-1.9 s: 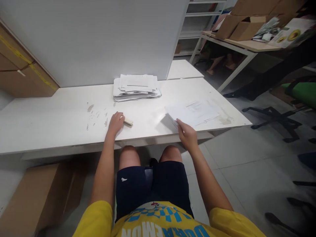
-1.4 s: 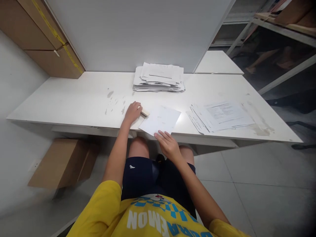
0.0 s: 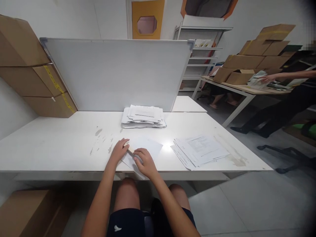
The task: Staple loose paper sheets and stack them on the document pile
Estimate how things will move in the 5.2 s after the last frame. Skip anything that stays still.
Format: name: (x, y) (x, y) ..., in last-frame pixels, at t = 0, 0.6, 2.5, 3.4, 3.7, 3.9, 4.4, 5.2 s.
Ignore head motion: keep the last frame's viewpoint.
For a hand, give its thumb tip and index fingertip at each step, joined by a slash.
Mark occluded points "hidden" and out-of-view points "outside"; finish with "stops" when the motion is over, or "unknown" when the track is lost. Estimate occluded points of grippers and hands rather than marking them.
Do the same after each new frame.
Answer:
white printed paper sheets: (145, 150) (146, 148) (168, 120) (175, 97) (149, 113) (148, 112) (150, 115) (150, 115)
white printed paper sheets: (203, 148) (203, 148) (203, 148) (203, 148) (203, 148) (203, 148) (203, 148) (184, 152)
left hand: (128, 145)/(130, 140) (128, 144)/(130, 139) (129, 143)/(133, 145) (129, 143)/(133, 144) (128, 141)/(132, 143) (127, 140)/(131, 142) (128, 138)/(131, 140) (130, 141)/(134, 143)
right hand: (135, 157)/(132, 154) (136, 155)/(133, 155) (172, 126)/(176, 116) (163, 111)/(162, 103) (143, 122)/(143, 116) (141, 122)/(142, 116) (144, 127)/(143, 120) (192, 156)/(187, 148)

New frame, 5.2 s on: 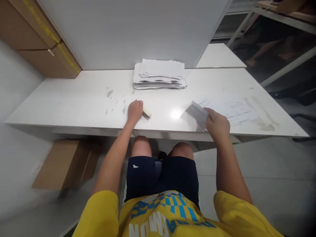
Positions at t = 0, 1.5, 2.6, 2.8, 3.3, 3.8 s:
white printed paper sheets: (200, 113) (159, 118) stops
right hand: (208, 117)/(204, 109) (154, 127)/(153, 118) (158, 125)/(148, 119) stops

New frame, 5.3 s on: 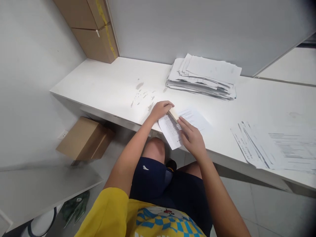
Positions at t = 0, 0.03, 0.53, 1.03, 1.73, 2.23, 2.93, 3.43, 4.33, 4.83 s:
white printed paper sheets: (185, 125) (185, 125) (203, 130) (210, 102) (220, 59) stops
white printed paper sheets: (294, 151) (294, 151) (294, 151) (294, 151) (294, 151) (294, 151) (294, 139) (291, 134) (288, 139) (289, 139)
left hand: (170, 106)/(174, 108) (169, 106)/(174, 108) (166, 105)/(172, 106) (164, 104)/(169, 106) (161, 93)/(161, 98) (157, 89)/(152, 96) (156, 90)/(151, 95) (157, 88)/(154, 94) (158, 89)/(156, 94) (159, 89)/(157, 94)
right hand: (181, 131)/(175, 119) (182, 131)/(177, 119) (218, 150)/(212, 140) unknown

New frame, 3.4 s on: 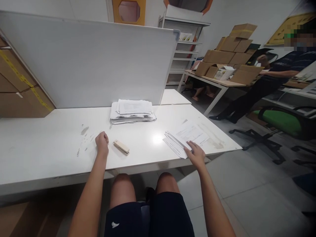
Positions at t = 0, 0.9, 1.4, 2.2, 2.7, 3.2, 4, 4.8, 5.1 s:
white printed paper sheets: (190, 135) (191, 138) (191, 138) (191, 137) (191, 137) (189, 138) (146, 153) (149, 148) (148, 152)
left hand: (106, 134)/(105, 139) (107, 134)/(106, 138) (107, 133)/(107, 138) (108, 133)/(108, 138) (109, 133)/(109, 138) (120, 137)/(121, 139) (129, 140)/(129, 144) (132, 145)/(134, 143) (130, 142)/(131, 140)
right hand: (186, 148)/(186, 143) (188, 150)/(185, 144) (188, 150)/(185, 145) (189, 150)/(185, 144) (189, 150)/(185, 144) (191, 151)/(188, 146) (156, 173)/(146, 164) (144, 170)/(139, 160) (145, 171)/(137, 164)

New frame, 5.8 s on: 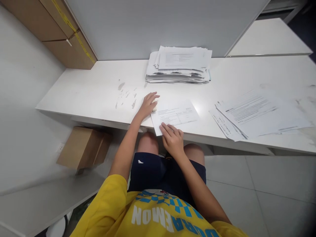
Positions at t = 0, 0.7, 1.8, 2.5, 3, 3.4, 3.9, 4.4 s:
white printed paper sheets: (175, 117) (172, 114) (172, 115) (170, 115) (176, 113) (169, 113) (174, 115) (177, 115)
right hand: (164, 134)/(159, 124) (171, 130)/(171, 117) (171, 129)/(170, 118) (171, 130)/(170, 119) (174, 130)/(172, 121) (173, 129)/(171, 120) (174, 130)/(172, 121) (186, 129)/(178, 124)

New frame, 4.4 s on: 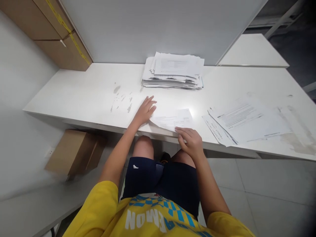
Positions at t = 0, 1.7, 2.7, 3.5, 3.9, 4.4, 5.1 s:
white printed paper sheets: (173, 120) (180, 62) stops
white printed paper sheets: (240, 117) (247, 118) (223, 121) (227, 132) (207, 128) (199, 132) (188, 137)
left hand: (156, 105)/(157, 104) (164, 114)/(160, 103) (168, 120)/(166, 114) (187, 145)/(197, 140) (178, 144)/(178, 140) (178, 138)/(178, 140) (168, 135)/(166, 131)
right hand: (181, 134)/(173, 129) (228, 136)/(245, 127) (232, 141)/(227, 132) (222, 155)/(218, 144) (191, 147)/(184, 137) (222, 153)/(217, 144) (204, 147)/(206, 141)

